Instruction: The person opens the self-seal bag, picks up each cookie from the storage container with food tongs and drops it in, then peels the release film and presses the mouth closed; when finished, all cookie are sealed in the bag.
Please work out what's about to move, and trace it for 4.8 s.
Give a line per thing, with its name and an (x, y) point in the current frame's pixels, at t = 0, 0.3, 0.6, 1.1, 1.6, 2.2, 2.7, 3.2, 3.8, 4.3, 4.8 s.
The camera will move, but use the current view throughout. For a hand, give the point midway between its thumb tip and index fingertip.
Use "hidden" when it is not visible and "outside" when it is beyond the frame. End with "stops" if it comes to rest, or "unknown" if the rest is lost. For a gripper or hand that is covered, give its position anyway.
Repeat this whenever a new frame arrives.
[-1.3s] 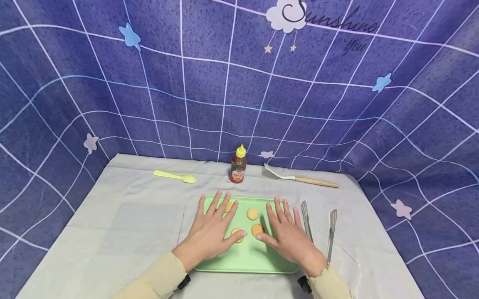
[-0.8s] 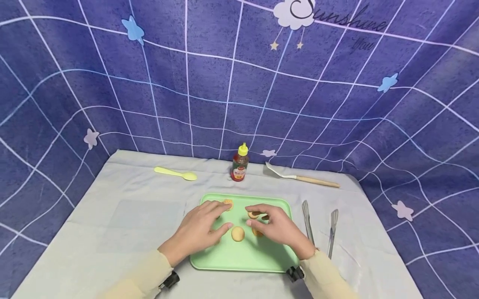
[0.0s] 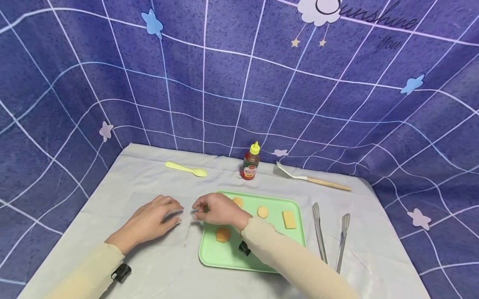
clear plastic self-seal bag: (156, 220) (155, 220) (156, 218) (158, 216) (162, 215) (169, 214) stops
metal food tongs: (331, 239) (331, 239) (331, 239) (331, 239) (331, 239) (331, 239) (330, 239) (335, 240) (333, 237) (312, 238) (310, 238)
right hand: (189, 213) (183, 217) (184, 218) (186, 220) (192, 221) (273, 210) (332, 234) (338, 237) (332, 236) (312, 241) (309, 240)

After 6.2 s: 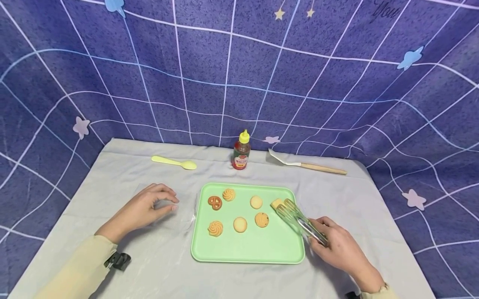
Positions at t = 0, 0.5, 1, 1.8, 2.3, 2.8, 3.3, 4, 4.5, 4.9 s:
metal food tongs: (302, 223) (276, 216) (221, 218) (195, 217) (182, 215) (180, 214) (183, 215) (277, 220) (288, 226) (296, 223)
rectangular yellow biscuit: (278, 206) (250, 202) (195, 211) (172, 217) (164, 212) (156, 208) (163, 215) stops
right hand: (304, 228) (277, 221) (226, 220) (202, 221) (191, 216) (187, 217) (193, 219) (278, 223) (289, 229) (298, 225)

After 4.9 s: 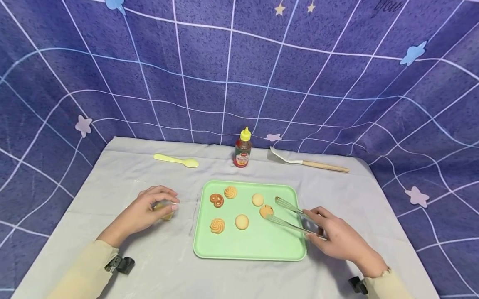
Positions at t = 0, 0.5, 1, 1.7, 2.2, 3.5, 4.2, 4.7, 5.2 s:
metal food tongs: (297, 220) (294, 219) (290, 220) (290, 219) (275, 216) (203, 213) (198, 207) (191, 205) (209, 207)
chocolate chip cookie: (266, 212) (267, 211) (266, 211) (265, 212) (250, 210) (182, 213) (177, 206) (171, 207) (172, 208)
right hand: (299, 222) (295, 223) (293, 223) (292, 224) (277, 221) (208, 213) (201, 207) (196, 205) (211, 207)

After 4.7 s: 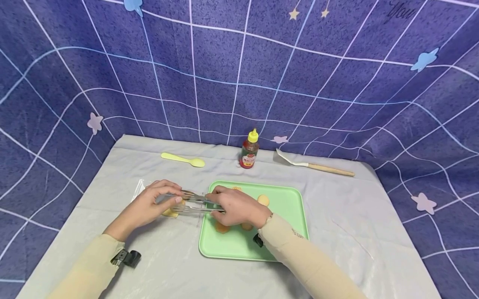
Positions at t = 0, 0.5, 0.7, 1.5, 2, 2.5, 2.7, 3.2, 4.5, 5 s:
metal food tongs: (198, 204) (216, 207) (241, 206) (289, 207) (294, 202) (291, 202) (290, 203) (289, 203) (267, 204) (227, 208)
plain round cookie: (263, 200) (263, 200) (263, 200) (263, 200) (265, 195) (267, 196) (265, 197) (265, 197) (243, 201) (203, 209)
right hand: (203, 204) (218, 207) (243, 207) (290, 210) (295, 205) (292, 206) (291, 205) (290, 206) (268, 207) (231, 209)

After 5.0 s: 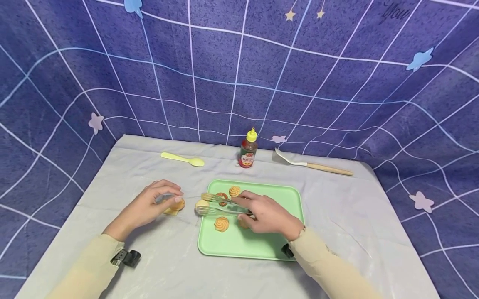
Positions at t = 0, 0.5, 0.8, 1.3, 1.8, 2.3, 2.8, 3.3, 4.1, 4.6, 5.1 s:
metal food tongs: (225, 206) (206, 208) (201, 208) (191, 209) (186, 210) (184, 210) (221, 208) (267, 216) (280, 214) (275, 217) (271, 215)
plain round cookie: (202, 207) (184, 209) (179, 210) (169, 213) (167, 215) (164, 217) stops
plain round cookie: (244, 223) (244, 223) (244, 223) (244, 223) (244, 223) (244, 223) (244, 223) (244, 223) (246, 214) stops
right hand: (230, 208) (211, 208) (207, 208) (198, 207) (191, 207) (190, 208) (226, 208) (269, 219) (283, 217) (277, 219) (274, 218)

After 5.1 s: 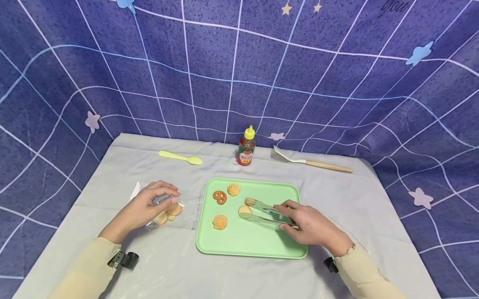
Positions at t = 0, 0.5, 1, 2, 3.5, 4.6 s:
metal food tongs: (269, 213) (270, 214) (269, 214) (239, 206) (194, 213) (254, 196)
plain round cookie: (245, 212) (245, 212) (245, 212) (215, 206) (171, 218) (172, 219)
right hand: (273, 217) (272, 217) (272, 216) (243, 209) (200, 213) (257, 198)

